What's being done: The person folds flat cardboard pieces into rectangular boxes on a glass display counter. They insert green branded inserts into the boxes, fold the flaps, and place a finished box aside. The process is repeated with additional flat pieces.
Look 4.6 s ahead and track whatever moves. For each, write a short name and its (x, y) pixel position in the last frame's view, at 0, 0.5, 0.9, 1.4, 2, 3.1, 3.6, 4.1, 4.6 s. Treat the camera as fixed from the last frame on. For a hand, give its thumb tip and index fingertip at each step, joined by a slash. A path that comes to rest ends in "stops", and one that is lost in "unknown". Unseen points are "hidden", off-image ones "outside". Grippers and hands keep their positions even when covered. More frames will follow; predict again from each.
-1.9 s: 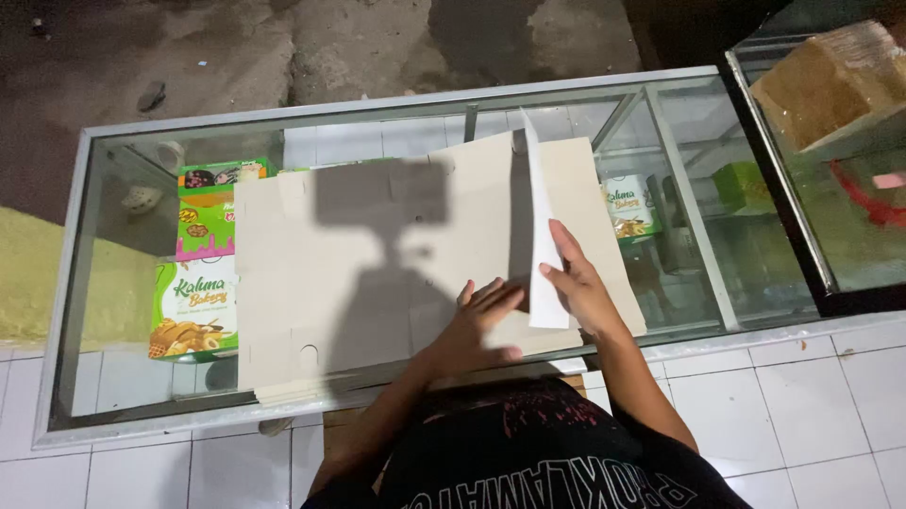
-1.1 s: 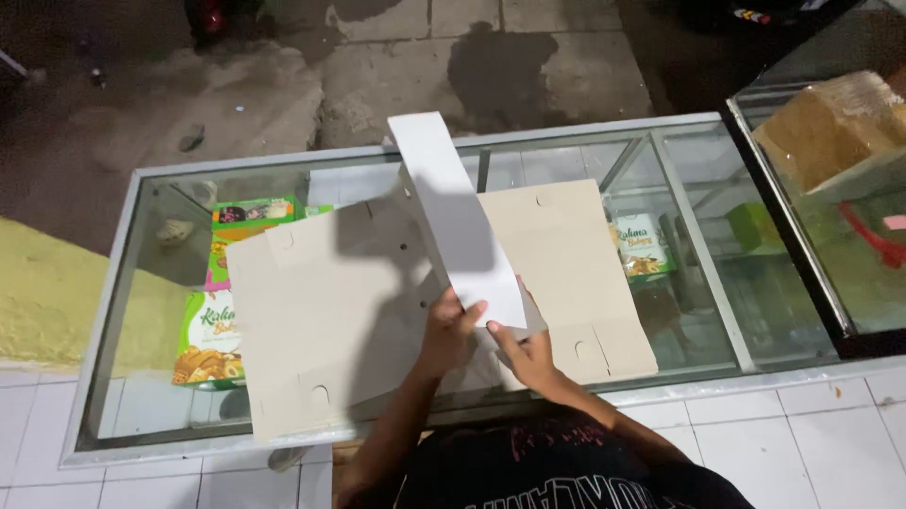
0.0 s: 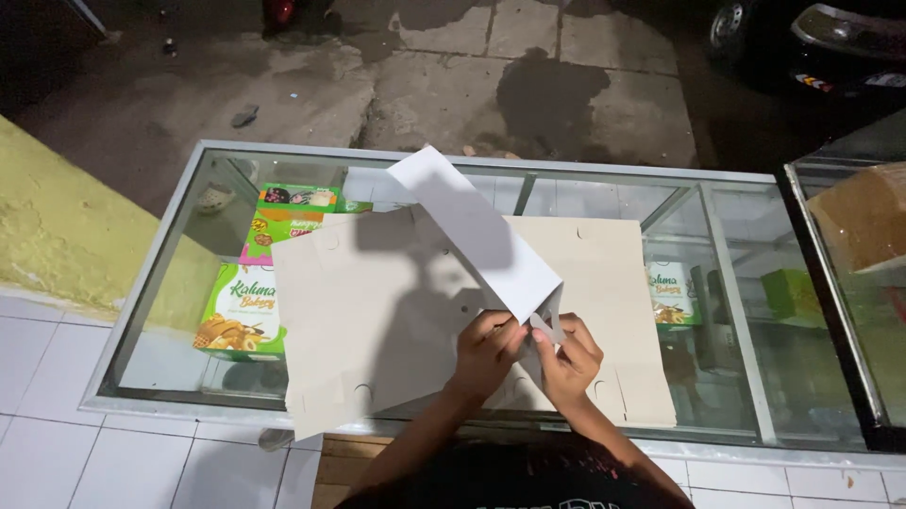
green Kaluna Bakery cardboard box: (432, 290) (430, 288) (435, 290) (438, 287) (436, 281) (456, 282) (459, 285) (448, 271) (448, 239)
left hand: (523, 329)/(519, 320) (522, 340)/(531, 319) (523, 343)/(525, 328) (516, 332)/(520, 316) (539, 352)/(524, 317) (510, 319)/(518, 302) (489, 329)/(494, 320) (448, 345)/(467, 324) (480, 322)/(490, 308)
right hand: (535, 330)/(538, 325) (540, 329)/(542, 322) (536, 334)/(541, 329) (536, 338)/(541, 329) (529, 335)/(537, 318) (501, 354)/(562, 287) (542, 323)/(581, 284) (522, 343)/(537, 310) (539, 326)/(547, 311)

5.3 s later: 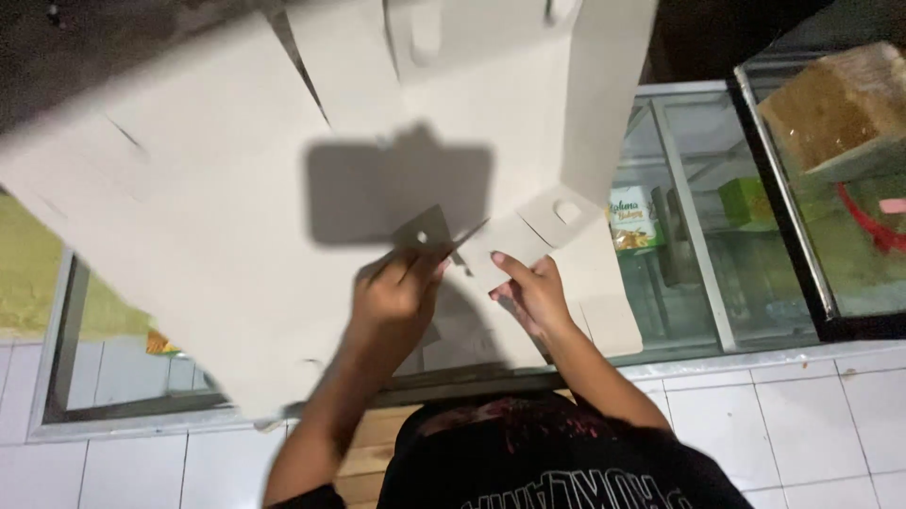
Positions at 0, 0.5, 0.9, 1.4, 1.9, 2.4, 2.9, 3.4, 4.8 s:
green Kaluna Bakery cardboard box: (375, 170) (420, 236) (414, 238) (412, 232) (425, 233) (415, 225) (409, 223) (408, 229) (385, 238)
left hand: (436, 271)/(441, 253) (479, 272)/(461, 285) (472, 277)/(470, 266) (472, 269)/(472, 264) (474, 256)/(475, 247) (471, 251)/(467, 242) (459, 258)/(465, 246) (463, 267)/(467, 254) (413, 426)/(407, 333)
right hand: (510, 272)/(509, 291) (503, 273)/(511, 273) (487, 275)/(509, 259) (481, 273)/(505, 261) (493, 257)/(511, 250) (483, 257)/(500, 255) (476, 262)/(492, 256) (477, 278)/(477, 271) (468, 306)/(477, 255)

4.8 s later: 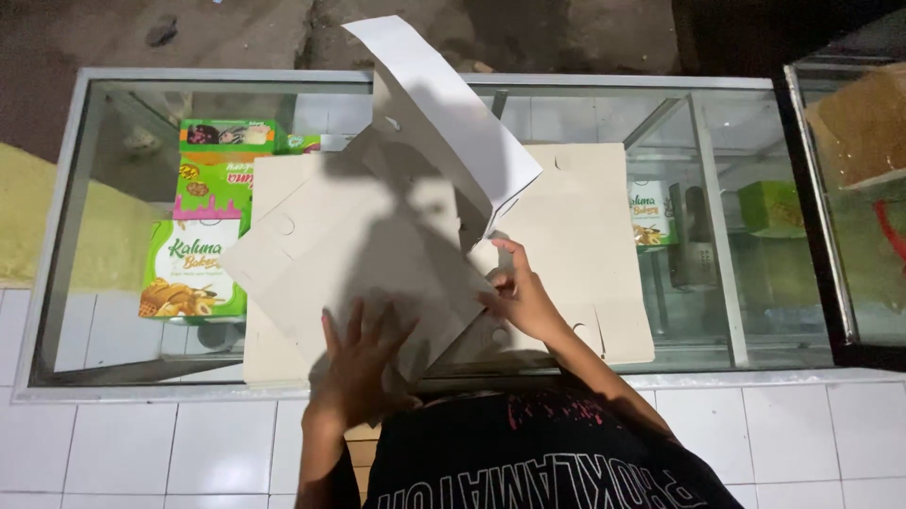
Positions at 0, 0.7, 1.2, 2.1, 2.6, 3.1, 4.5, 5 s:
green Kaluna Bakery cardboard box: (403, 219) (443, 189) (469, 176) (491, 163) (487, 164) (495, 167) stops
left hand: (417, 411)/(418, 318) (375, 331)/(366, 332) (474, 337)/(476, 323) (491, 295)/(489, 285) (486, 280)/(486, 262) (498, 293)/(501, 265) (494, 289)/(494, 271) (498, 298)/(504, 269)
right hand: (480, 296)/(495, 245) (533, 261)/(528, 264) (528, 267)/(526, 271) (499, 289)/(495, 284) (494, 282)/(491, 283) (524, 286)/(524, 294) (509, 299)/(508, 296) (508, 296)/(506, 290)

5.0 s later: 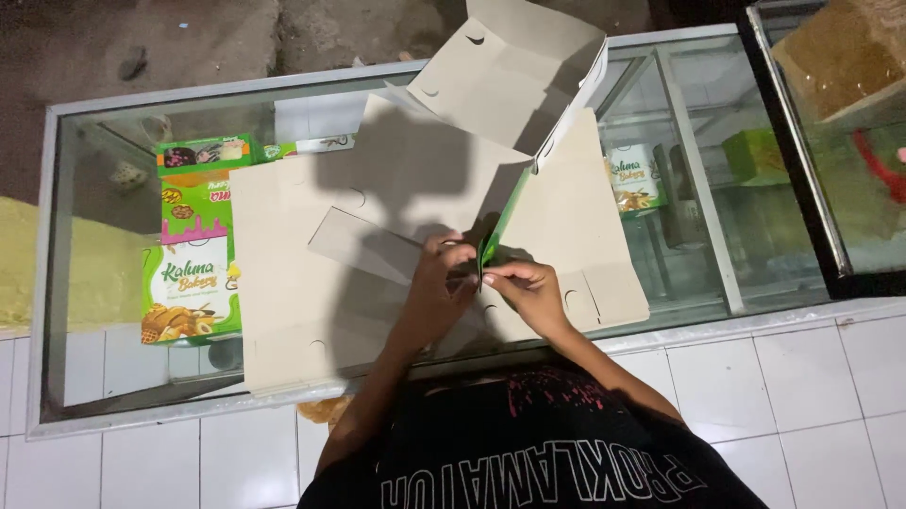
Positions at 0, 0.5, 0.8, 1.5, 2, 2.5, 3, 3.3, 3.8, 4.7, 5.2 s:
green Kaluna Bakery cardboard box: (460, 156) (448, 138) (382, 119) (466, 170) (453, 231) (446, 259) (442, 261) (437, 274) (429, 293) (409, 261) (396, 273)
left hand: (476, 285)/(478, 255) (431, 224)/(442, 216) (243, 79)/(262, 41) (269, 235)/(302, 98) (349, 261)/(400, 177) (461, 269)/(448, 274) (489, 301)/(472, 283) (490, 318)/(484, 309) (458, 321)/(464, 321) (429, 295)/(415, 281) (348, 318)/(325, 286)
right hand: (490, 281)/(488, 276) (491, 292)/(513, 198) (463, 298)/(510, 190) (583, 122)/(595, 80) (559, 218)/(525, 164) (541, 267)/(540, 245) (503, 291)/(518, 280) (498, 307)/(520, 298) (517, 321)/(522, 295) (478, 294)/(495, 243) (506, 265)/(552, 186)

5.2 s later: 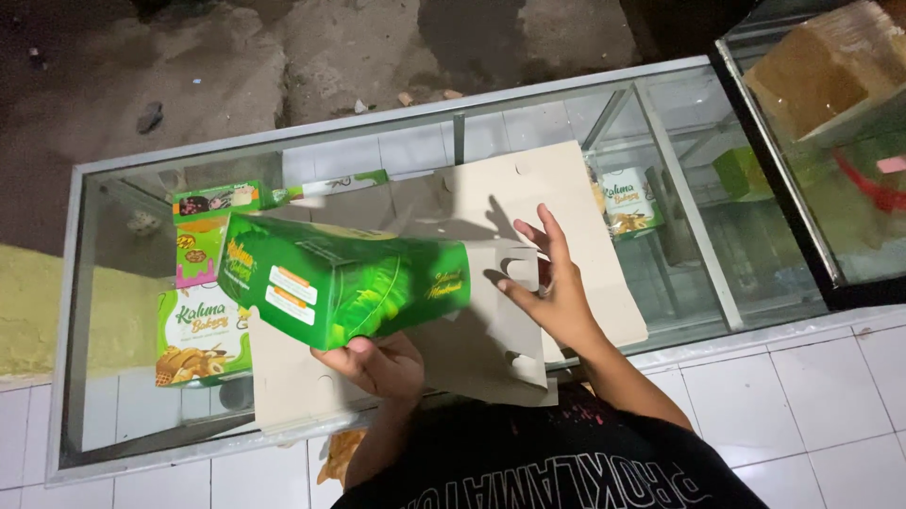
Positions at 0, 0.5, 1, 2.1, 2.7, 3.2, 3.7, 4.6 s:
green Kaluna Bakery cardboard box: (396, 297) (398, 321) (376, 316) (387, 334) (384, 350) (351, 299) (401, 187) (416, 199)
left hand: (350, 343)/(328, 312) (477, 317)/(466, 291) (441, 302)/(419, 282) (427, 295)/(409, 277) (391, 293)/(385, 289) (409, 260)/(409, 271) (481, 366)/(480, 317) (461, 289)/(449, 289)
right hand: (504, 284)/(544, 206) (501, 302)/(455, 285) (531, 250)/(521, 235) (488, 287)/(486, 275) (482, 312)/(482, 301) (448, 332)/(454, 248) (486, 287)/(478, 259) (470, 305)/(463, 309)

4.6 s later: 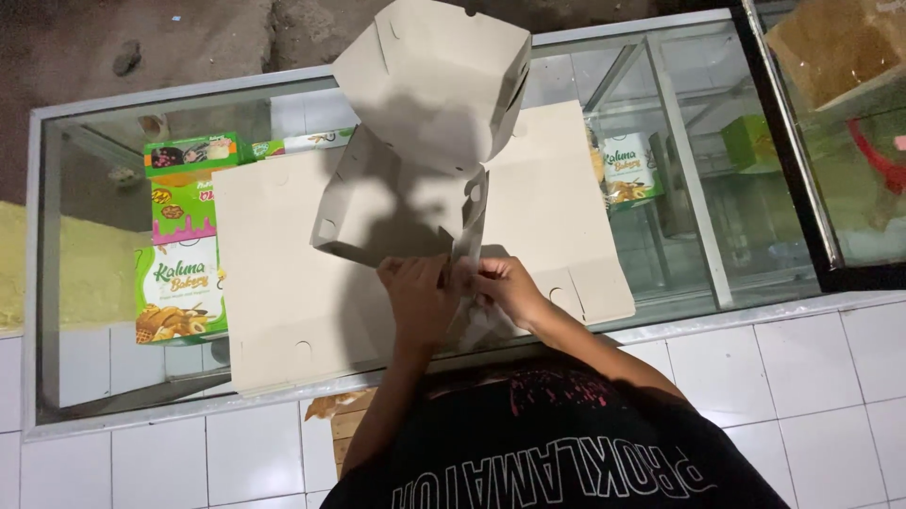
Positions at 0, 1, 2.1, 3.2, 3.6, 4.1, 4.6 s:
green Kaluna Bakery cardboard box: (418, 163) (418, 152) (418, 174) (425, 159) (451, 220) (451, 235) (456, 238)
left hand: (462, 262)/(450, 261) (463, 281)/(467, 261) (523, 319)/(507, 280) (336, 140)/(348, 116) (380, 241)/(371, 177) (353, 262)/(377, 211) (434, 278)/(380, 229)
right hand: (468, 278)/(461, 281) (478, 255)/(473, 258) (506, 259)/(518, 256) (503, 107)/(496, 70) (520, 197)/(510, 158) (528, 205)/(506, 191) (511, 264)/(510, 218)

